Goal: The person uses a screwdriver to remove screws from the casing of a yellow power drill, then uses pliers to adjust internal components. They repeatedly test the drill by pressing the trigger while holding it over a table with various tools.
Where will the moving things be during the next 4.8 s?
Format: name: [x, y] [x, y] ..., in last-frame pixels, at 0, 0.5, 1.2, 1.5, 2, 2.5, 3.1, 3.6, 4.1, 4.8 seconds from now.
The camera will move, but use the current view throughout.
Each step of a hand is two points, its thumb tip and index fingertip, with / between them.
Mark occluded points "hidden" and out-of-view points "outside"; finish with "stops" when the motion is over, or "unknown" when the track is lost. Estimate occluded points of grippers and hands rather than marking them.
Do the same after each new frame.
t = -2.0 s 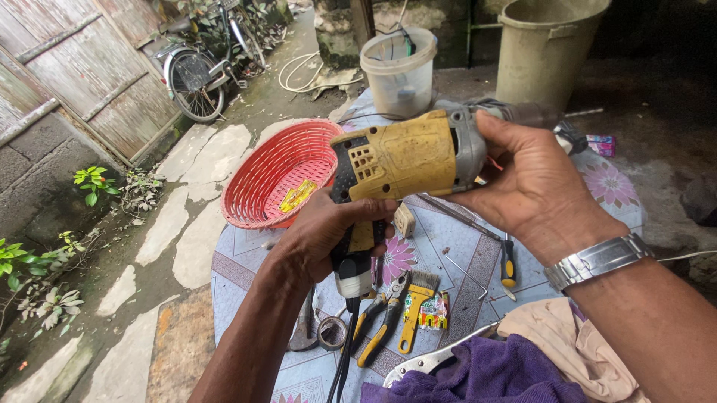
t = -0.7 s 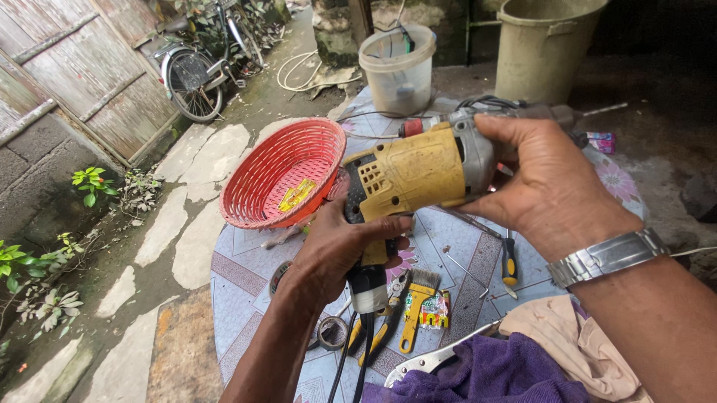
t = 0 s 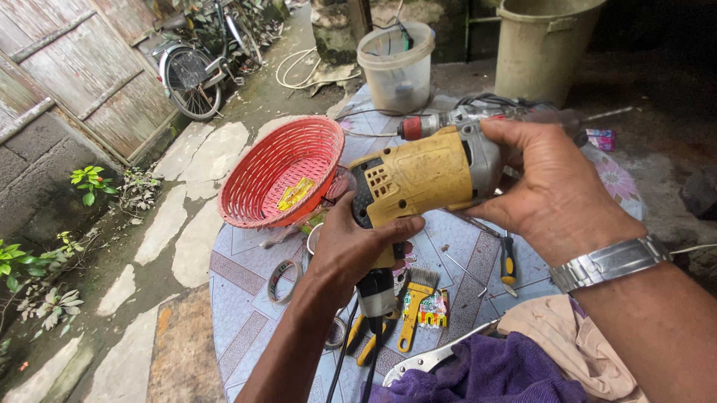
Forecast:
yellow corded power drill: [422, 176] [420, 179] [420, 178] [419, 180] [422, 182] [429, 174] [432, 160] [427, 162] stops
left hand: [419, 227]/[396, 208] [419, 227]/[387, 203] [422, 231]/[388, 207] [424, 227]/[384, 202] [423, 227]/[377, 202] [419, 216]/[361, 178] [408, 214]/[417, 207] [408, 215]/[412, 209] [416, 220]/[417, 215] [414, 221]/[416, 212]
right hand: [487, 117]/[489, 124] [478, 121]/[461, 123] [480, 116]/[467, 131] [478, 116]/[467, 124] [481, 121]/[474, 126] [489, 117]/[473, 120] [503, 97]/[497, 103] [498, 100]/[491, 108] stops

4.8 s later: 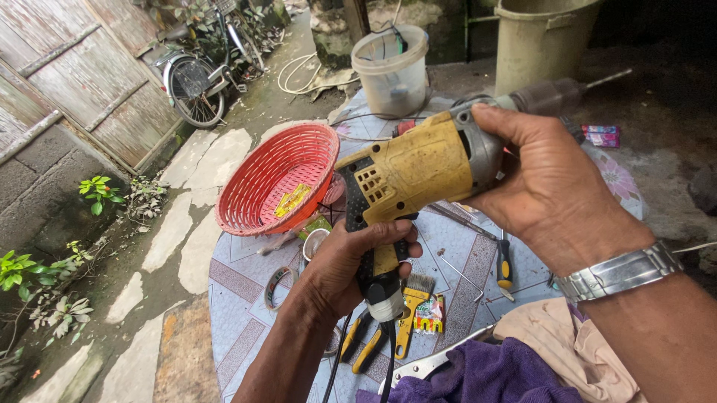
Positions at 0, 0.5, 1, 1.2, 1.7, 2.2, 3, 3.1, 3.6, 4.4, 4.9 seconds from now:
yellow corded power drill: [417, 168] [414, 167] [414, 170] [413, 170] [412, 170] [413, 173] [416, 175] [414, 174] [417, 175] [422, 177] [429, 216]
left hand: [406, 226]/[410, 217] [404, 223]/[407, 217] [405, 227]/[407, 222] [402, 228]/[408, 221] [402, 228]/[405, 221] [402, 229]/[405, 223] [403, 231]/[405, 226] [405, 230]/[409, 224] [403, 231]/[408, 228] [407, 237]/[411, 225] [413, 265]/[416, 260]
right hand: [483, 106]/[478, 111] [481, 105]/[479, 112] [481, 110]/[475, 114] [480, 110]/[475, 111] [476, 111]/[473, 117] [478, 110]/[470, 116] [481, 118]/[477, 123] [481, 118]/[476, 123] [485, 120]/[480, 126] [490, 121]/[471, 123] [487, 173]/[462, 159]

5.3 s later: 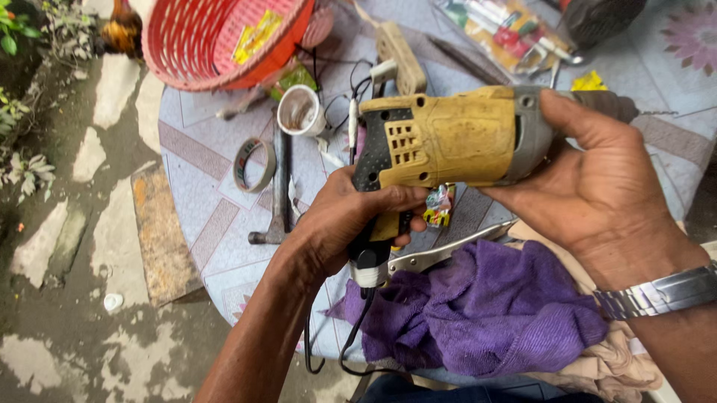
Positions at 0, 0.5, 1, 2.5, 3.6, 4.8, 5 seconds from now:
yellow corded power drill: [454, 142] [445, 168] [437, 184] [432, 179] [439, 153] [436, 132] [436, 114]
left hand: [416, 193]/[422, 194] [415, 218]/[413, 217] [416, 231]/[415, 234] [414, 226]/[409, 232] [419, 197]/[419, 203] [396, 150]/[416, 170] [375, 117]/[419, 148]
right hand: [551, 95]/[515, 82] [529, 128]/[504, 126] [521, 142]/[492, 141] [514, 133]/[488, 133] [523, 114]/[502, 118] [522, 78]/[504, 84] [526, 60]/[509, 59]

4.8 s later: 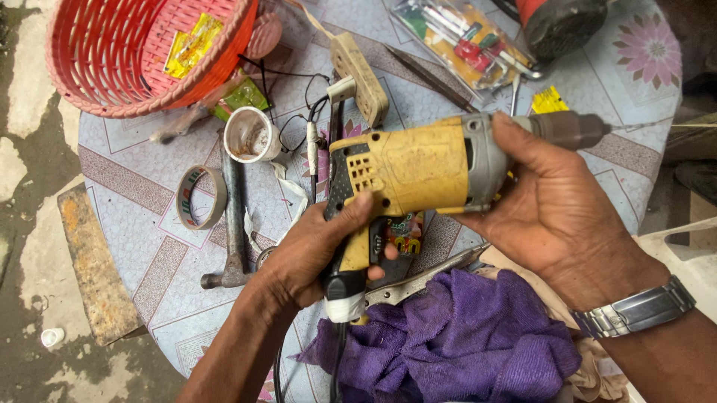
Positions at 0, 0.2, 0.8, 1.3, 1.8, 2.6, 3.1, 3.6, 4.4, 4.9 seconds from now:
yellow corded power drill: [410, 170] [409, 153] [459, 158] [468, 168] [522, 149] [492, 155] [461, 183] [469, 190] [466, 193] [463, 198]
left hand: [367, 194]/[388, 206] [341, 157]/[390, 182] [379, 160]/[430, 220] [388, 171]/[441, 238] [371, 171]/[375, 177] [397, 217]/[396, 201] [391, 231]/[371, 227] [396, 232]/[385, 227] [394, 241]/[397, 226] [392, 243]/[386, 238]
right hand: [503, 119]/[479, 116] [510, 105]/[485, 93] [535, 167]/[499, 61] [545, 174]/[485, 56] [525, 93]/[524, 33] [483, 105]/[480, 52] [444, 137]/[445, 97] [456, 146]/[452, 109] [447, 155]/[446, 116] [446, 157]/[444, 119]

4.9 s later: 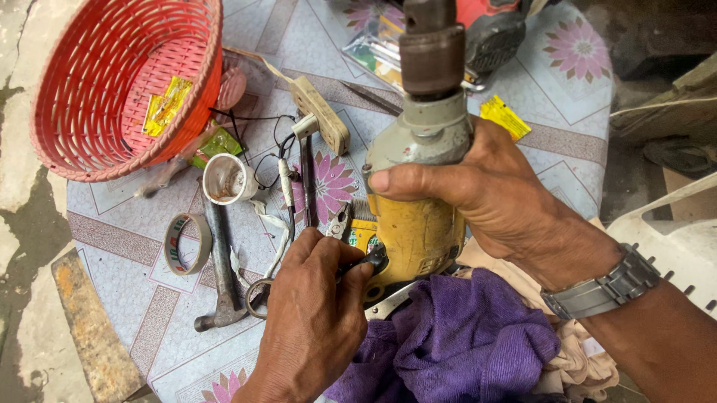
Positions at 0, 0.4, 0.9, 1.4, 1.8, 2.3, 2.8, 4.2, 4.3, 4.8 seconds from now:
yellow corded power drill: [417, 218] [417, 220] [417, 218] [421, 220] [423, 222] [424, 223] [426, 228] [437, 257] [436, 257] [432, 261]
left hand: [362, 269]/[357, 265] [367, 270]/[353, 273] [367, 276]/[359, 266] [366, 274]/[363, 261] [369, 277]/[365, 268] [367, 275]/[359, 272] [368, 288]/[369, 254] [364, 330]/[388, 246] [365, 334]/[387, 248] [361, 329]/[382, 246]
right hand: [386, 186]/[387, 150] [385, 191]/[385, 150] [385, 192]/[386, 162] [389, 190]/[392, 156] [394, 189]/[398, 152] [396, 179]/[402, 153] [412, 161]/[415, 150] [430, 170]/[426, 185] [432, 169]/[428, 187] [426, 177]/[424, 189]

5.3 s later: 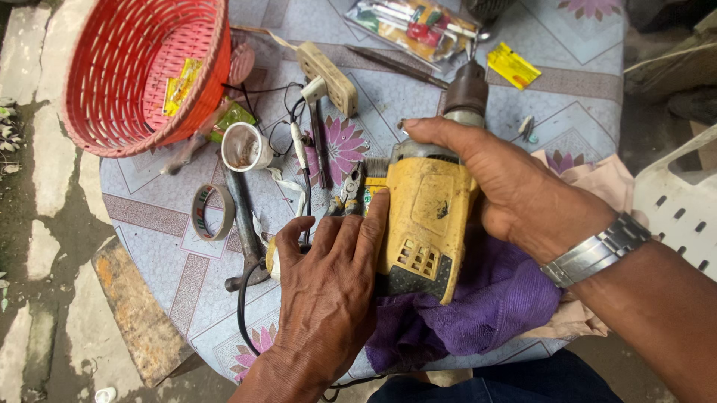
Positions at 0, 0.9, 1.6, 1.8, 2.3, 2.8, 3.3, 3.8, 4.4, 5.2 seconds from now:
yellow corded power drill: [427, 208] [409, 188] [421, 188] [424, 186] [435, 182] [446, 167] [449, 165] [473, 140] [472, 120] [478, 123]
left hand: [361, 277]/[375, 191] [352, 269]/[358, 175] [363, 267]/[371, 172] [367, 242]/[375, 165] [370, 249]/[382, 163] [387, 221]/[391, 157] [390, 237]/[393, 166] [380, 194]/[361, 147] [406, 175]/[389, 180] [405, 179]/[388, 183]
right hand: [415, 128]/[417, 141] [402, 108]/[410, 118] [416, 111]/[420, 124] [422, 112]/[427, 125] [436, 109]/[442, 124] [444, 94]/[448, 102] [445, 90]/[450, 98] [468, 52]/[469, 51] [470, 35]/[468, 20] [478, 40]/[469, 18]

